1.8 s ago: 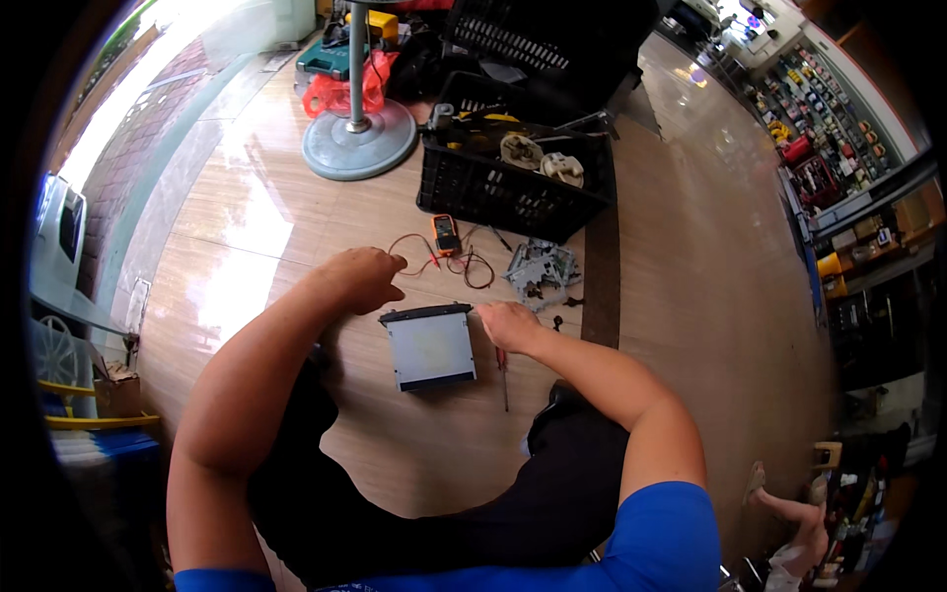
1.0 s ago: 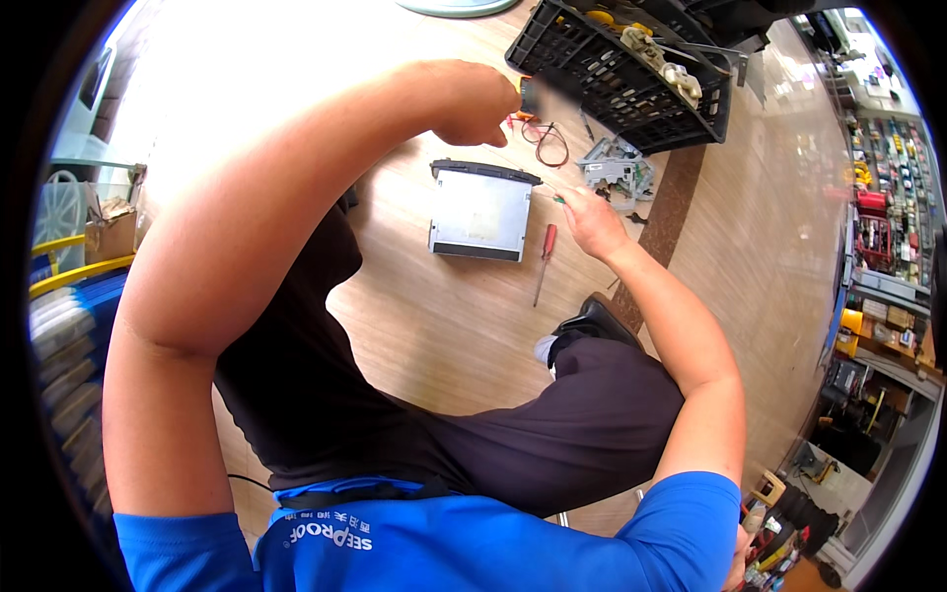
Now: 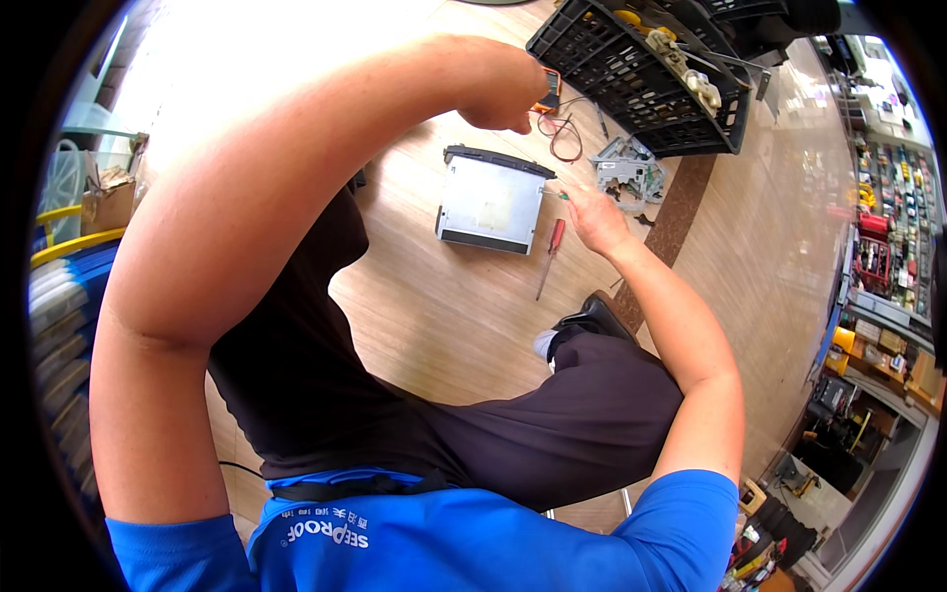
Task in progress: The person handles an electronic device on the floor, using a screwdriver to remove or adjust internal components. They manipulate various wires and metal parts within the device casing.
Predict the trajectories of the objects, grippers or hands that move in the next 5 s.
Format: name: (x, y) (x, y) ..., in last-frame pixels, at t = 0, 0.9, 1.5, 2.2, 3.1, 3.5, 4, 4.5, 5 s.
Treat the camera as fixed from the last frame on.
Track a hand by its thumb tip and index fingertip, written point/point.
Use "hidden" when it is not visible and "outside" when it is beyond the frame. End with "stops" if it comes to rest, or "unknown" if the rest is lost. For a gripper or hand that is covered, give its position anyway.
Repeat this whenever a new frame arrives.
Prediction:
left hand: (514, 126)/(518, 101) (522, 131)/(522, 105) (520, 134)/(525, 108) (525, 137)/(531, 111) (522, 129)/(512, 114) (532, 134)/(512, 112) (532, 135)/(512, 112) (521, 128)/(523, 110) (523, 129)/(515, 114)

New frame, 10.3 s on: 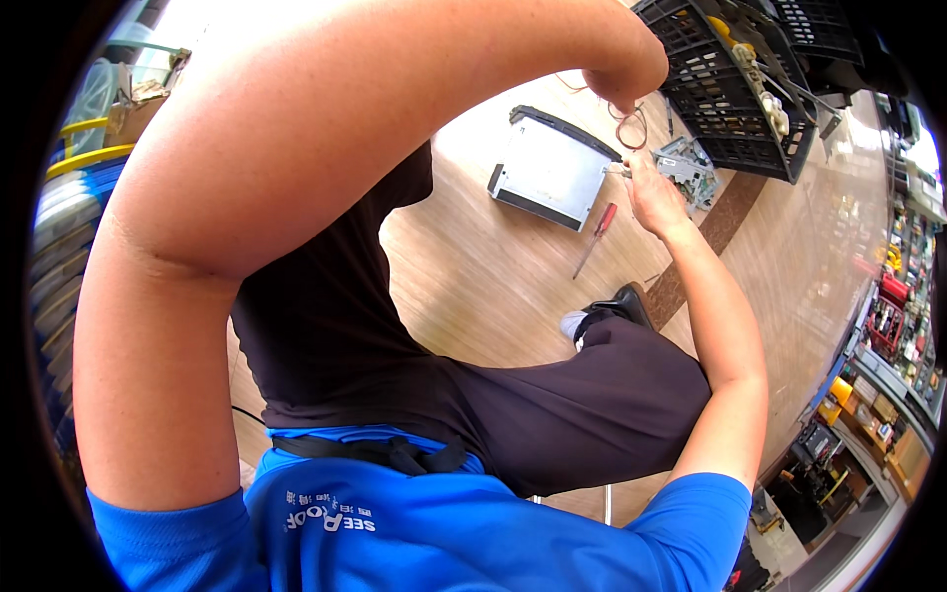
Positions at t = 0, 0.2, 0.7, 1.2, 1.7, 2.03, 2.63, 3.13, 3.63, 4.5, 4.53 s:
green-and-black handled screwdriver: (627, 173) (629, 172) (633, 171) (631, 171) (630, 174) (633, 175) (627, 172) (627, 173) (621, 171) (668, 248) (668, 246)
left hand: (616, 101)/(605, 86) (612, 102)/(603, 85) (616, 106)/(608, 87) (614, 104)/(605, 87) (617, 107)/(606, 88) (617, 108)/(606, 88) (615, 106)/(603, 89) (613, 105)/(606, 88) (615, 107)/(619, 90) (597, 104)/(593, 82) (594, 103)/(590, 81)
right hand: (621, 174)/(633, 166) (628, 176)/(640, 171) (629, 177)/(643, 172) (631, 177)/(643, 169) (625, 173)/(640, 170) (630, 177)/(643, 172) (624, 175)/(637, 169) (624, 175)/(637, 170) (617, 176)/(631, 167) (659, 258)/(661, 255) (658, 250)/(660, 248)

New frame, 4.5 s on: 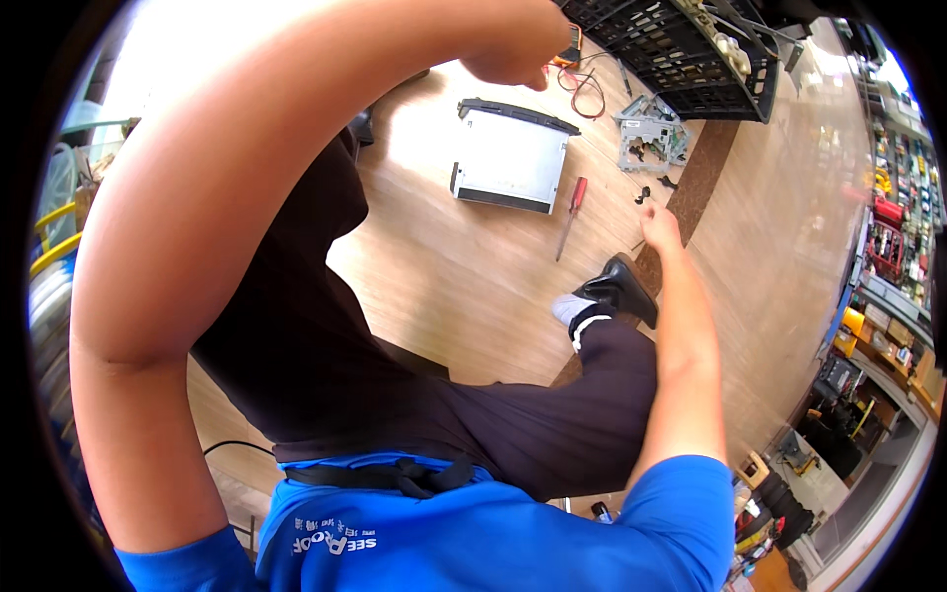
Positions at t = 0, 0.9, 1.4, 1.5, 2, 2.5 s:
green-and-black handled screwdriver: (651, 209) (606, 179) (634, 101) (648, 92) (749, 78) (802, 76)
left hand: (523, 81)/(517, 59) (519, 113)/(537, 85) (562, 70)/(557, 63) (603, 75)/(594, 64) (736, 44)/(660, 43) outside/(733, 33)
right hand: (642, 215)/(644, 213) (602, 185)/(602, 187) (605, 81)/(595, 83) (612, 68)/(603, 70) (698, 40)/(690, 27) outside/(739, 0)

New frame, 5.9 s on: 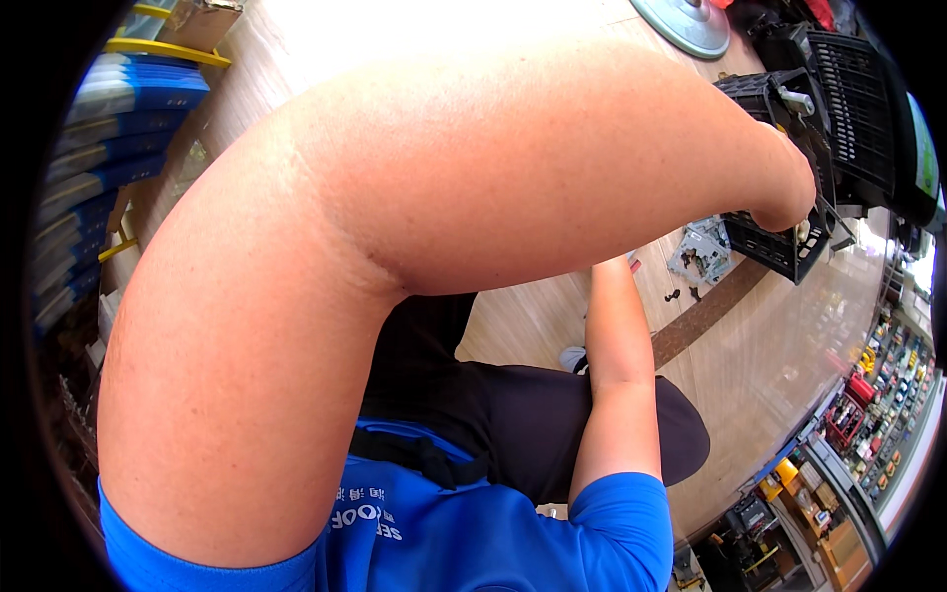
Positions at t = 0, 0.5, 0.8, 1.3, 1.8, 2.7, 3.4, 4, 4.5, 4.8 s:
left hand: (765, 207)/(775, 206) (760, 200)/(769, 195) (754, 193)/(754, 185) (757, 187)/(754, 178) (749, 199)/(746, 190) (748, 199)/(744, 187) (748, 196)/(743, 184) (748, 196)/(742, 182) (731, 204)/(726, 189) (737, 206)/(731, 191)

